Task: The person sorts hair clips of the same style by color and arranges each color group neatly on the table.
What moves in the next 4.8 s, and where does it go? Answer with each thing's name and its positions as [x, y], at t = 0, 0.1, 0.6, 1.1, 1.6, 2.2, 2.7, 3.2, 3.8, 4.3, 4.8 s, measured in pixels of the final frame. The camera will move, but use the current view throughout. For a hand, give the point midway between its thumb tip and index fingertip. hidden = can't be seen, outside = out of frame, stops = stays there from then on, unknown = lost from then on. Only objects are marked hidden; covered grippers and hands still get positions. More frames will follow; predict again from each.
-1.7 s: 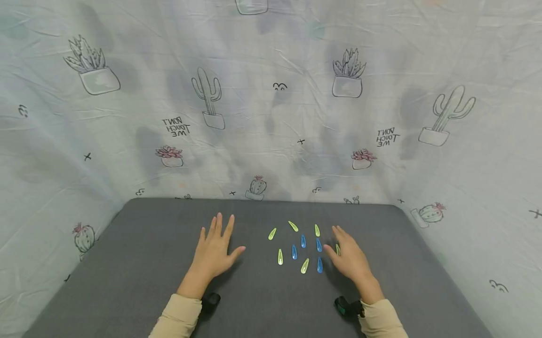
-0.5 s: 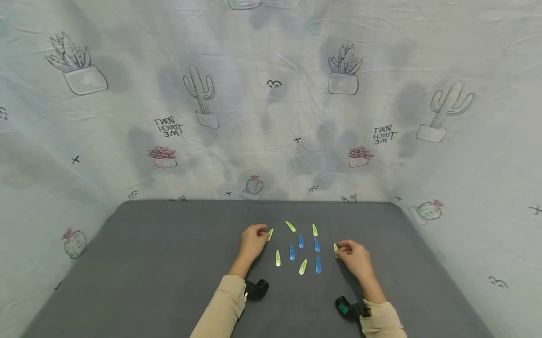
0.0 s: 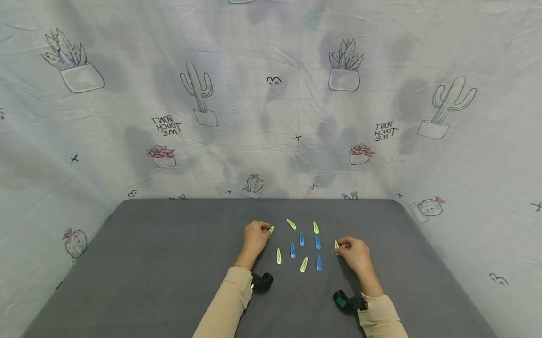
light green snap hair clip: [271, 231] [271, 231] [270, 230] [266, 231] [245, 233] [233, 231] stops
light green snap hair clip: [336, 247] [336, 247] [336, 247] [337, 247] [337, 248] [337, 248] [338, 247] [329, 243] [284, 239] [252, 230] [240, 229]
left hand: [269, 231] [269, 231] [268, 231] [263, 232] [242, 233] [228, 231] stops
right hand: [337, 249] [337, 249] [337, 248] [337, 248] [338, 248] [338, 248] [338, 247] [328, 243] [283, 239] [249, 231] [238, 229]

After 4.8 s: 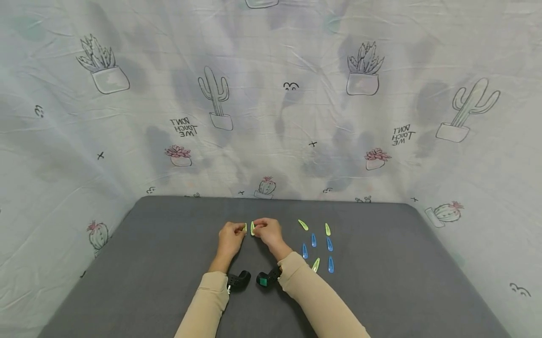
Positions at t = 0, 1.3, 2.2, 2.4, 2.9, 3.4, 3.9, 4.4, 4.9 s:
right hand: [250, 229] [248, 228] [282, 223] [293, 220] [322, 215] [327, 224] stops

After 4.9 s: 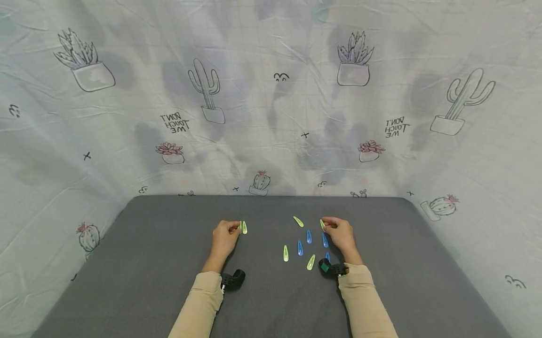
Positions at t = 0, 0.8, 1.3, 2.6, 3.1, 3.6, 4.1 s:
light green snap hair clip: [323, 225] [325, 222] [323, 219] [296, 219] [272, 220] [258, 221] [252, 224]
right hand: [322, 224] [324, 222] [323, 218] [295, 218] [270, 219] [255, 219] [250, 224]

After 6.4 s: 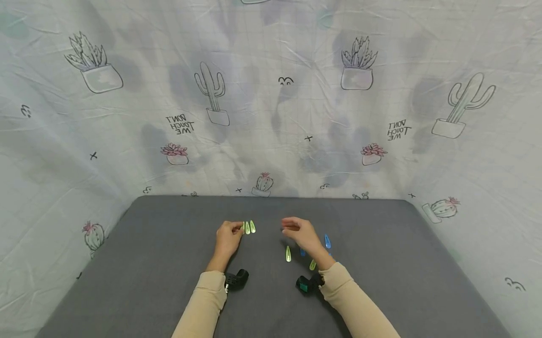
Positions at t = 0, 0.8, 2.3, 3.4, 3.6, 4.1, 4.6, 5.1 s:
light green snap hair clip: [313, 265] [313, 265] [314, 260] [307, 257] [303, 254] [287, 243] [272, 231] [263, 227]
right hand: [280, 227] [305, 248] [313, 261] [304, 256] [301, 253] [285, 242] [270, 229] [260, 226]

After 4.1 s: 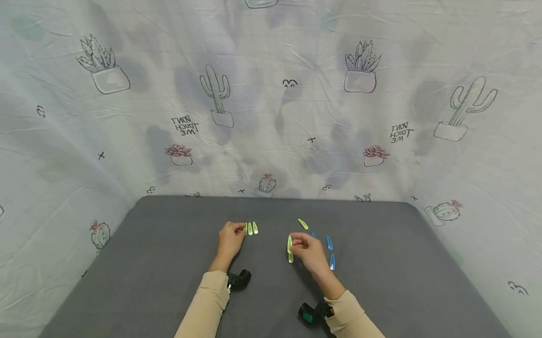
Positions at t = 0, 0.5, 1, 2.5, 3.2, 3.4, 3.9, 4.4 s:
light green snap hair clip: [290, 245] [275, 233] [266, 229] [260, 227] stops
right hand: [288, 244] [272, 231] [263, 228] [259, 227] [278, 222] [286, 222] [300, 221] [303, 221]

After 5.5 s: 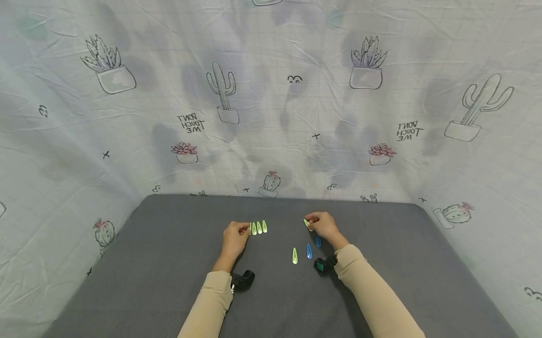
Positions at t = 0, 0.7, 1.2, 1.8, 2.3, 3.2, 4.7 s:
light green snap hair clip: [307, 223] [305, 223] [298, 222] [284, 223] [275, 225] [269, 226] [268, 225]
right hand: [305, 224] [302, 222] [295, 221] [281, 222] [272, 224] [266, 224] [285, 231]

